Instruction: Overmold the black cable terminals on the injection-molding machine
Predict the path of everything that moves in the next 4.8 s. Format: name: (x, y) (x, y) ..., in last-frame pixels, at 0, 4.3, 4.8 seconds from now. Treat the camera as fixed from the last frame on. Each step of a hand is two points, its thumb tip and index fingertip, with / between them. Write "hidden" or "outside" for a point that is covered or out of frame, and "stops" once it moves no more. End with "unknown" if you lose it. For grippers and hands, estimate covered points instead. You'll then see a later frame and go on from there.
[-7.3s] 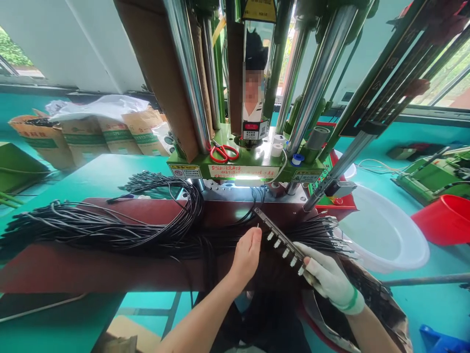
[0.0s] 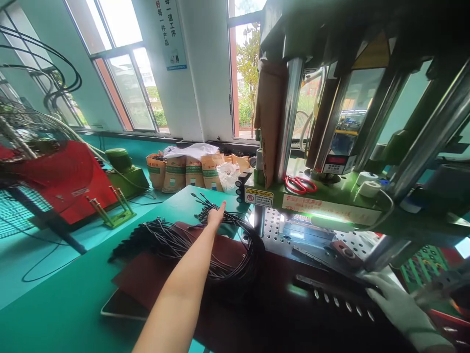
bunch of black cables with metal terminals: (334, 316) (310, 260) (310, 264)
left hand: (225, 202)/(223, 212) (302, 224)/(304, 227) (310, 230)/(310, 231)
right hand: (371, 285)/(363, 277) (309, 228)/(313, 226) (305, 230)/(309, 227)

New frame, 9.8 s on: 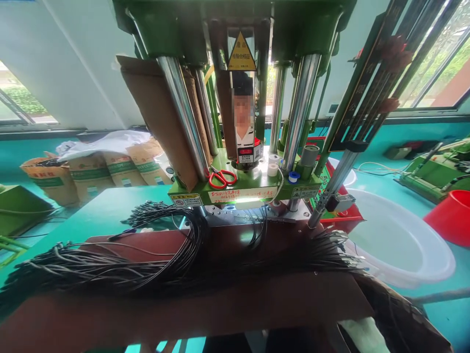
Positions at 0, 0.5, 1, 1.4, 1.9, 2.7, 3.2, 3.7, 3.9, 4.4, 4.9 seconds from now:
bunch of black cables with metal terminals: hidden hidden hidden hidden hidden (324, 259) (334, 298) (332, 305) (332, 300) (338, 308) (331, 315)
right hand: (336, 299)/(336, 284) (338, 307)/(340, 284) (347, 310)/(340, 293) (353, 317)/(346, 304) outside/(326, 321) (350, 248)/(338, 236) (329, 293)/(311, 290) (337, 252)/(314, 238) (328, 262)/(305, 254) (325, 271)/(302, 261) (324, 284)/(319, 288)

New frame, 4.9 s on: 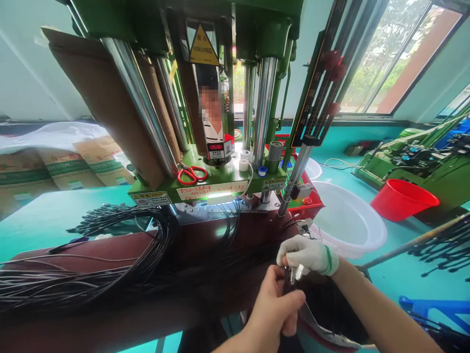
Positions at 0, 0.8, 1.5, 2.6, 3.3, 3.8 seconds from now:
bunch of black cables with metal terminals: (289, 284) (270, 274) (299, 287) (255, 261) (254, 260) (242, 259)
left hand: (307, 291)/(292, 278) (271, 269)/(273, 275) (307, 287)/(311, 302) (261, 252)/(264, 261) (267, 254)/(263, 261) (256, 250)/(248, 258)
right hand: (284, 260)/(281, 265) (287, 248)/(288, 252) (310, 279)/(296, 258) outside (282, 317)/(264, 312) (259, 215)/(253, 208)

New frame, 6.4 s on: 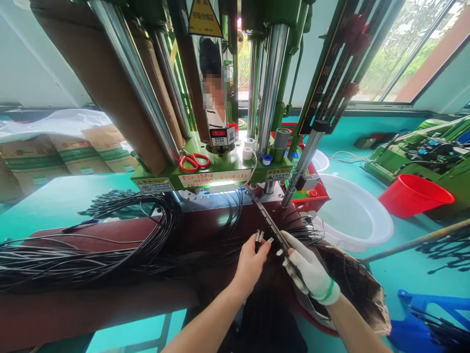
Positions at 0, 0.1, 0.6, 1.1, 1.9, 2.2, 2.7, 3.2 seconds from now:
left hand: (270, 240)/(264, 247) (273, 243)/(266, 249) (263, 235)/(262, 246) (266, 236)/(258, 245) (265, 236)/(260, 245) (243, 225)/(246, 231) (261, 233)/(256, 248) (252, 227)/(252, 243)

